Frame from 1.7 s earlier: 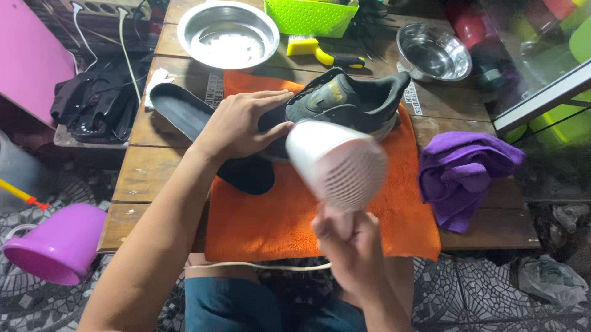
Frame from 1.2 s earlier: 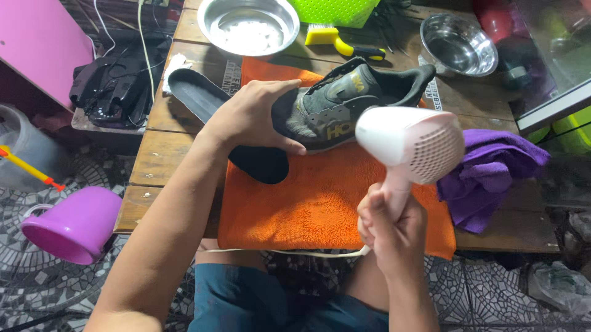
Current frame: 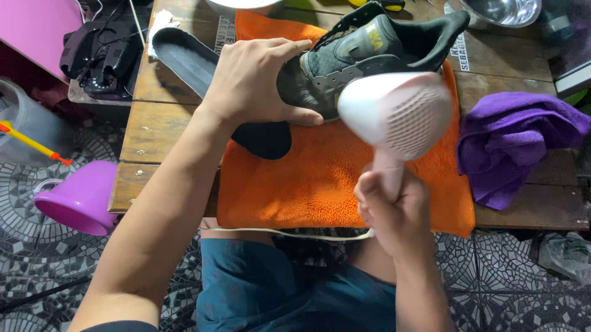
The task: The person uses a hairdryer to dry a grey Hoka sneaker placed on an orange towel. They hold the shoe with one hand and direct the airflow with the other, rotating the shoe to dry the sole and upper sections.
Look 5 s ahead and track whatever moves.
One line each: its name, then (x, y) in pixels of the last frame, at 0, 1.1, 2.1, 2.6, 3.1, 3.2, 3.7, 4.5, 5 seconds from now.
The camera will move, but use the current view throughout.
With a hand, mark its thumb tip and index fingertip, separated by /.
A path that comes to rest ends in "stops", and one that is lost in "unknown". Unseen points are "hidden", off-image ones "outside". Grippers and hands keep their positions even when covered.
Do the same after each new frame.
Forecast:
white and pink hairdryer: (394, 120) (375, 117) (388, 125) (416, 125) (480, 107) (494, 105) (499, 101) stops
grey Hoka sneaker: (365, 63) (365, 60) (367, 64) (361, 71) (366, 73) stops
left hand: (322, 124)/(311, 42) (321, 96)/(312, 56) (324, 92)/(309, 50) (326, 85)/(305, 50) (325, 84)/(309, 45) (325, 85)/(309, 47) (325, 84)/(308, 46) (324, 86)/(305, 47) (326, 83)/(303, 53)
right hand: (365, 176)/(370, 194) (354, 174)/(359, 191) (359, 175)/(362, 184) (377, 175)/(375, 203) (447, 148)/(418, 164) (464, 145)/(431, 159) (485, 142)/(445, 154) stops

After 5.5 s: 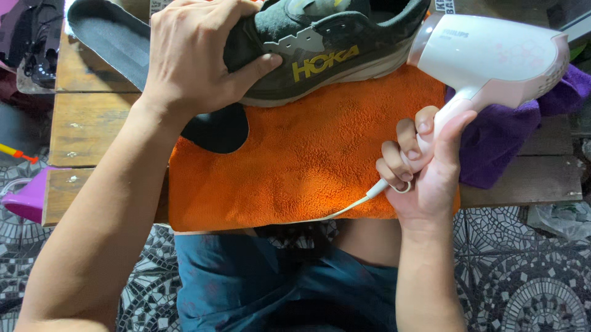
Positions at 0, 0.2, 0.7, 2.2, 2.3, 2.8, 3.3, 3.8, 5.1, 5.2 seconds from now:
white and pink hairdryer: (484, 65) (484, 64) (485, 66) (493, 69) (492, 68) (492, 66) (489, 64) (482, 60) (472, 60) (470, 59)
right hand: (468, 119)/(425, 138) (467, 119)/(423, 138) (469, 120)/(424, 138) (474, 122)/(428, 133) (473, 121)/(427, 132) (471, 118)/(428, 128) (468, 117)/(424, 130) (459, 118)/(417, 130) (441, 122)/(405, 138) (437, 123)/(404, 138)

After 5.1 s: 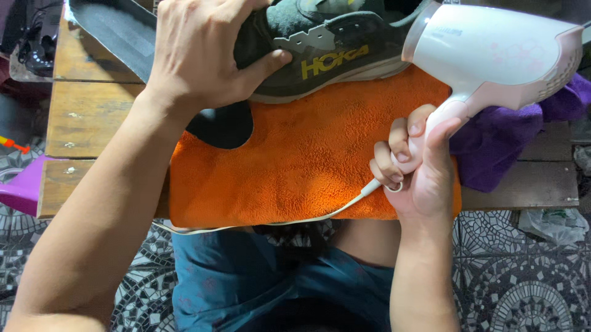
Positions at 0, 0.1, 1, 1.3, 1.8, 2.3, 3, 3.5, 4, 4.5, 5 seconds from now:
white and pink hairdryer: (488, 63) (485, 61) (385, 73) (338, 78) (295, 77) (276, 75) (267, 50) (315, 15) (323, 15) (311, 23) (248, 44)
grey Hoka sneaker: (335, 44) (333, 42) (323, 23) (326, 17) (337, 23) (338, 23) (342, 24) (318, 38) (312, 37) (315, 37) (332, 34)
left hand: (284, 54)/(263, 5) (286, 53)/(265, 4) (286, 62)/(257, 10) (283, 63)/(258, 4) (256, 64)/(263, 10) (262, 61)/(268, 12) (256, 53)/(228, 44) (272, 98)/(253, 3) (275, 85)/(247, 34) (272, 65)/(254, 34) (255, 48)/(240, 42)
right hand: (453, 124)/(414, 139) (450, 125)/(413, 139) (326, 153)/(337, 171) (292, 154)/(309, 171) (266, 160)/(286, 165) (252, 163)/(275, 168) (247, 141)/(272, 147) (281, 102)/(306, 123) (289, 105)/(313, 131) (281, 112)/(305, 130) (235, 134)/(266, 145)

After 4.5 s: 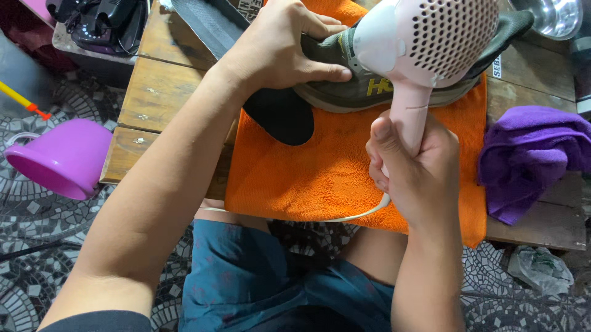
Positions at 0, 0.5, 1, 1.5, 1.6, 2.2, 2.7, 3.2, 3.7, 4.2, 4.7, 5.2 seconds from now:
white and pink hairdryer: (423, 48) (361, 56) (391, 48) (486, 45) (501, 48) (543, 62) (527, 71) (507, 70) outside (565, 114) (527, 95) (526, 88)
grey Hoka sneaker: (397, 60) (412, 60) (406, 59) (394, 60) (394, 59) (396, 58) (407, 66) (409, 80) (433, 83) (422, 96) (417, 98) (416, 99)
left hand: (351, 77)/(339, 48) (338, 60)/(325, 52) (326, 47)/(315, 46) (350, 43)/(354, 17) (356, 58)/(355, 10) (343, 107)/(351, 26) (353, 115)/(370, 36) (378, 110)/(394, 51) (395, 65)/(416, 61) (407, 92)/(424, 102) (400, 109)/(419, 108) (399, 108)/(420, 110)
right hand: (379, 117)/(383, 138) (332, 130)/(346, 146) (353, 123)/(361, 140) (433, 115)/(420, 137) (447, 118)/(429, 142) (495, 136)/(464, 151) (473, 148)/(449, 158) (449, 150)/(432, 166) (528, 177)/(487, 183) (514, 197)/(461, 198) (494, 192)/(437, 187) (504, 184)/(435, 183)

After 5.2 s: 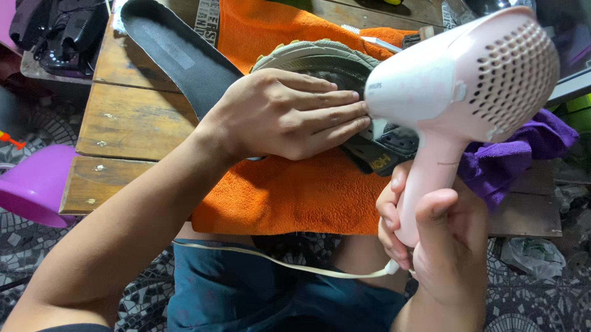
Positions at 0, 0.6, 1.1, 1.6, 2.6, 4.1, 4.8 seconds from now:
white and pink hairdryer: (460, 94) (456, 79) (465, 71) (458, 79) (499, 121) (455, 109) (452, 104)
grey Hoka sneaker: (366, 109) (365, 104) (366, 103) (366, 106) (380, 108) (371, 109) (374, 107)
left hand: (350, 120)/(371, 119) (345, 118)/(370, 118) (348, 107)/(375, 108) (344, 100)/(372, 99) (359, 90)/(404, 87) (351, 105)/(375, 101) (357, 105)/(376, 100)
right hand: (443, 194)/(393, 191) (448, 184)/(393, 186) (447, 185)/(397, 184) (426, 188)/(394, 189) (450, 217)/(423, 208) (412, 203)/(398, 202) (415, 197)/(399, 200)

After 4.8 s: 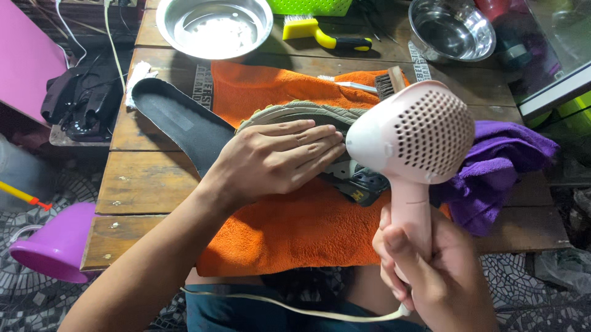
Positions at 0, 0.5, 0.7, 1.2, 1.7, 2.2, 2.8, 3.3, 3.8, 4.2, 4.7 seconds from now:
white and pink hairdryer: (410, 140) (438, 135) (430, 147) (422, 148) (416, 142) (404, 148) (415, 146) (423, 166) (412, 153) (423, 156) (444, 151)
grey Hoka sneaker: (342, 151) (347, 149) (348, 151) (348, 150) (347, 150) (346, 150) (344, 146) (348, 118) (353, 102) stops
left hand: (327, 151)/(343, 145) (324, 148)/(344, 145) (324, 149)/(346, 146) (325, 148)/(346, 145) (323, 148)/(346, 145) (328, 150)/(346, 144) (320, 139)/(346, 137) (302, 149)/(337, 94) (321, 142)/(310, 75) (337, 129)/(306, 83) (336, 147)/(300, 84)
right hand: (390, 227)/(381, 230) (405, 220)/(401, 236) (404, 230)/(397, 237) (403, 232)/(394, 242) (397, 230)/(390, 245) (385, 234)/(378, 236) (390, 231)/(380, 232) (378, 238)/(376, 235) (373, 211)/(372, 212) (379, 218)/(377, 214) (397, 215)/(390, 209)

